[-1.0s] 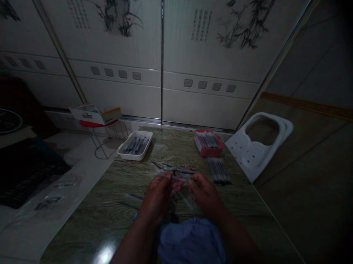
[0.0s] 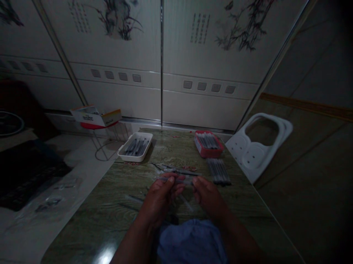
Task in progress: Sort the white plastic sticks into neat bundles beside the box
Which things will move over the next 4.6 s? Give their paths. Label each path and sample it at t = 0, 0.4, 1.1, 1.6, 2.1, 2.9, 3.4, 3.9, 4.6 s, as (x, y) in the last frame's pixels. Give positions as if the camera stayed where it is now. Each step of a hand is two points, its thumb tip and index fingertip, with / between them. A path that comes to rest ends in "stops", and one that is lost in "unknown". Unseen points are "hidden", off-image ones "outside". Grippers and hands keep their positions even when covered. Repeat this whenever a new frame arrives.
translucent pen with black refill: (178, 181) (179, 182) (184, 174) (195, 176) (198, 177) (197, 177) (196, 176) (194, 176) (187, 176)
left hand: (174, 177)/(176, 176) (176, 179)/(178, 178) (169, 174)/(169, 169) (172, 182)/(173, 177) (183, 193)/(188, 186) (178, 188)/(176, 183) (177, 191)/(179, 185) (164, 171)/(166, 166) (165, 173)/(167, 169)
right hand: (194, 178)/(194, 191) (194, 177)/(195, 192) (202, 174)/(198, 182) (212, 173)/(212, 181) (214, 172)/(216, 182) (215, 171)/(215, 180) (214, 171)/(213, 181) (213, 172)/(211, 180) (205, 175)/(204, 184)

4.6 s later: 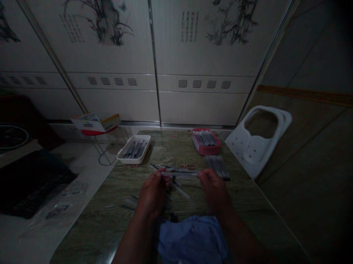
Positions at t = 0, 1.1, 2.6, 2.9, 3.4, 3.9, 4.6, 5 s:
translucent pen with black refill: (183, 175) (178, 184) (180, 186) (177, 185) stops
right hand: (200, 173)/(201, 182) (183, 191)/(179, 186) (181, 193)/(176, 183) (181, 192)/(177, 185) (182, 193)/(178, 190) (182, 190)/(178, 189) (182, 191)/(180, 190) (183, 188)/(183, 194)

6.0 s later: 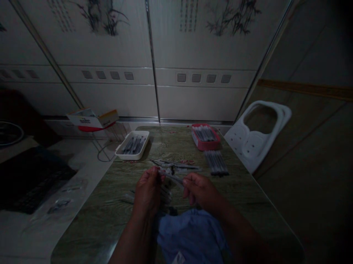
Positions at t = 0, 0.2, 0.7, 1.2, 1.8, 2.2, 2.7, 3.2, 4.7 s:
translucent pen with black refill: (174, 179) (174, 179) (173, 178) (174, 179) (188, 173) (217, 157) (220, 160) (220, 159) hidden
left hand: (158, 168)/(159, 170) (157, 168)/(157, 170) (155, 168)/(156, 169) (159, 168)/(157, 169) (159, 166)/(159, 163) (154, 166)/(154, 166) (154, 167)/(154, 167) (151, 166)/(151, 167) (140, 168)/(141, 168)
right hand: (184, 180)/(185, 189) (187, 175)/(183, 183) (187, 180)/(186, 183) (186, 180)/(187, 187) (194, 180)/(195, 185) (222, 164)/(222, 169) (219, 168)/(220, 172) (217, 165)/(220, 170) (186, 191)/(189, 192)

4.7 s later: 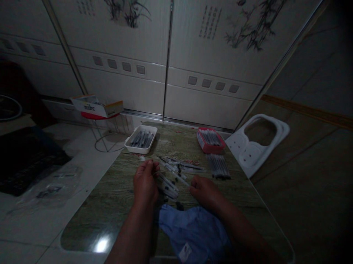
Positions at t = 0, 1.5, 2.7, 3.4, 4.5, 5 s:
translucent white pen barrel: (183, 180) (144, 163) (161, 168) (163, 165) (168, 164) (168, 163)
thin black pen refill: hidden hidden (168, 173) (186, 167) (181, 166) (178, 164)
left hand: (153, 161)/(152, 161) (147, 162)/(146, 163) (159, 163)/(160, 164) (157, 164)/(156, 163) (163, 164)/(162, 165) (160, 164)/(159, 164)
right hand: (192, 189)/(194, 190) (172, 184)/(171, 183) (175, 183)/(175, 182) (191, 163)/(189, 165) (191, 160)/(189, 158) (191, 175)/(189, 176)

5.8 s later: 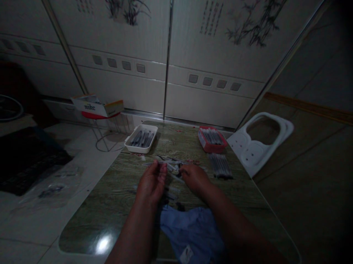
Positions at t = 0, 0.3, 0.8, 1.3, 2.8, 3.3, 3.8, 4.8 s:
translucent white pen barrel: (167, 162) (166, 162) (171, 165) (174, 168) stops
left hand: (158, 163)/(156, 164) (158, 163)/(157, 164) (165, 165)/(164, 166) (173, 166)/(171, 168) (177, 167)/(174, 169) stops
right hand: (184, 173)/(180, 174) (183, 175)/(180, 174) (193, 173)/(194, 173) (194, 174)/(195, 173) (191, 175)/(192, 175) (190, 174)/(191, 174) (194, 171)/(194, 182) (192, 174)/(189, 173)

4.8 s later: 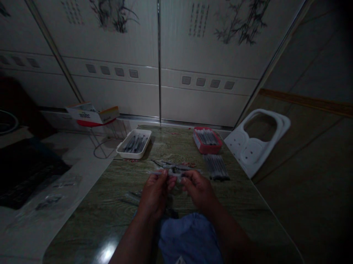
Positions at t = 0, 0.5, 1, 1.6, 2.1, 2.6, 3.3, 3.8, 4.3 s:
translucent white pen barrel: (168, 174) (169, 175) (170, 176) (169, 175) (167, 175) (169, 176) (169, 176) (170, 177) (184, 165)
left hand: (169, 172)/(166, 172) (172, 173)/(170, 174) (172, 173)/(171, 175) (172, 173)/(171, 175) (170, 172)/(169, 175) (172, 173)/(171, 175) (171, 173)/(170, 175) (173, 175)/(172, 176) (161, 170)/(160, 170)
right hand: (184, 179)/(182, 177) (184, 180)/(184, 185) (187, 175)/(185, 186) (183, 180)/(182, 181) (183, 181)/(180, 178) (185, 180)/(184, 185) (188, 174)/(185, 186) (186, 176)/(186, 186) (199, 168)/(199, 173)

